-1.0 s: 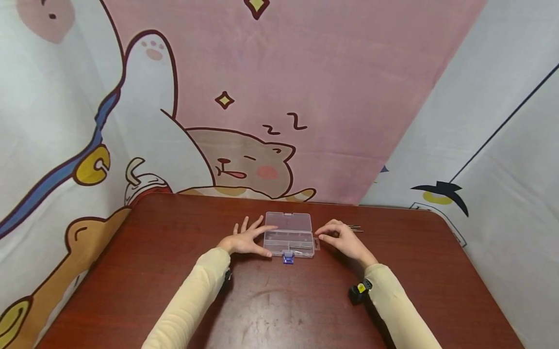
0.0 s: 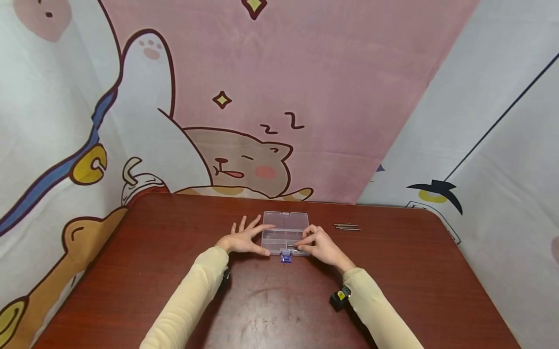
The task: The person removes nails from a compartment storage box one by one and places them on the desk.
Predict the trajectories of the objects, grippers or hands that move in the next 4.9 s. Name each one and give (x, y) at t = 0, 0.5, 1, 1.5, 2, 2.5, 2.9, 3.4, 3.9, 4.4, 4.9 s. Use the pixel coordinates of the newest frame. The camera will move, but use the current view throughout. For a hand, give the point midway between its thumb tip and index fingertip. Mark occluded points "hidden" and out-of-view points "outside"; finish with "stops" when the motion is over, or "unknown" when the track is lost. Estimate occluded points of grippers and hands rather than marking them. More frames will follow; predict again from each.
thin steel nail: hidden hidden hidden hidden hidden hidden (295, 235) (305, 233) (320, 235) (338, 232) (342, 229)
right hand: (303, 248) (302, 248) (299, 249) (297, 249) (297, 248) (299, 242) (300, 235) (309, 234) (327, 236) (343, 233) (348, 232)

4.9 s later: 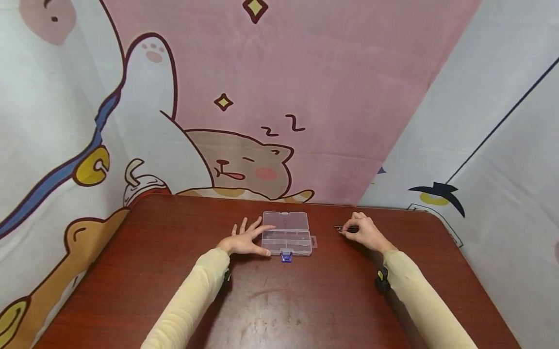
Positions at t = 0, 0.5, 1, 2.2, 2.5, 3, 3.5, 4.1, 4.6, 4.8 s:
right hand: (349, 234) (348, 234) (347, 232) (308, 247) (305, 251) stops

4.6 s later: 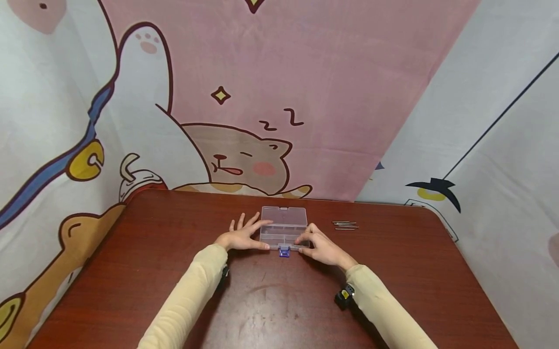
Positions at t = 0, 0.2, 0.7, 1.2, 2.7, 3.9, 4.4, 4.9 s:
thin steel nail: hidden hidden hidden hidden (302, 240) (345, 230) stops
right hand: (304, 248) (304, 247) (305, 248) (306, 249) (321, 240) (358, 231) (361, 232) (362, 230)

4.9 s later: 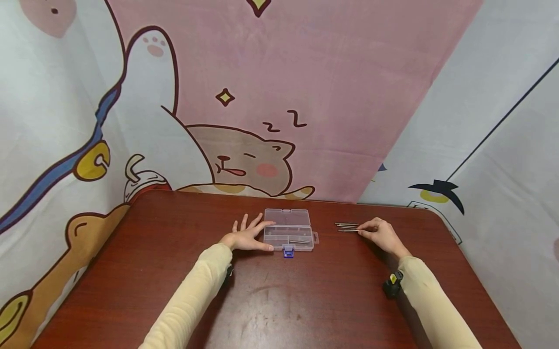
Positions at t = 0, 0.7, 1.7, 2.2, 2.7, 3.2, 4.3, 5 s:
thin steel nail: hidden hidden hidden (300, 243) (298, 243) (300, 244) (300, 240) (308, 233)
right hand: (365, 232) (367, 230) (329, 236) (310, 239) (305, 244) (303, 245) (305, 242) (314, 235)

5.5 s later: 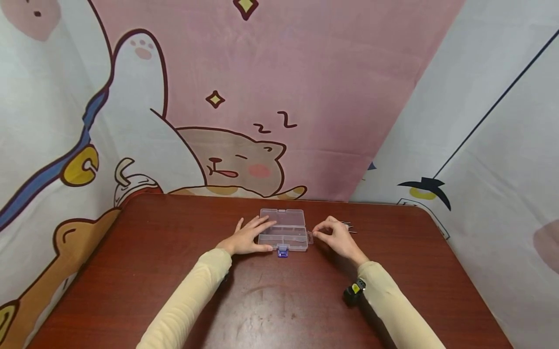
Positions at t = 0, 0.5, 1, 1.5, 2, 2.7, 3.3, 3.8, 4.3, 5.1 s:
thin steel nail: (313, 233) (326, 231) (336, 232) (341, 233) (341, 233) hidden hidden (344, 233) stops
right hand: (320, 234) (333, 232) (341, 233) (347, 233) (347, 233) (335, 234) (317, 238) (309, 241) (306, 243) (301, 242)

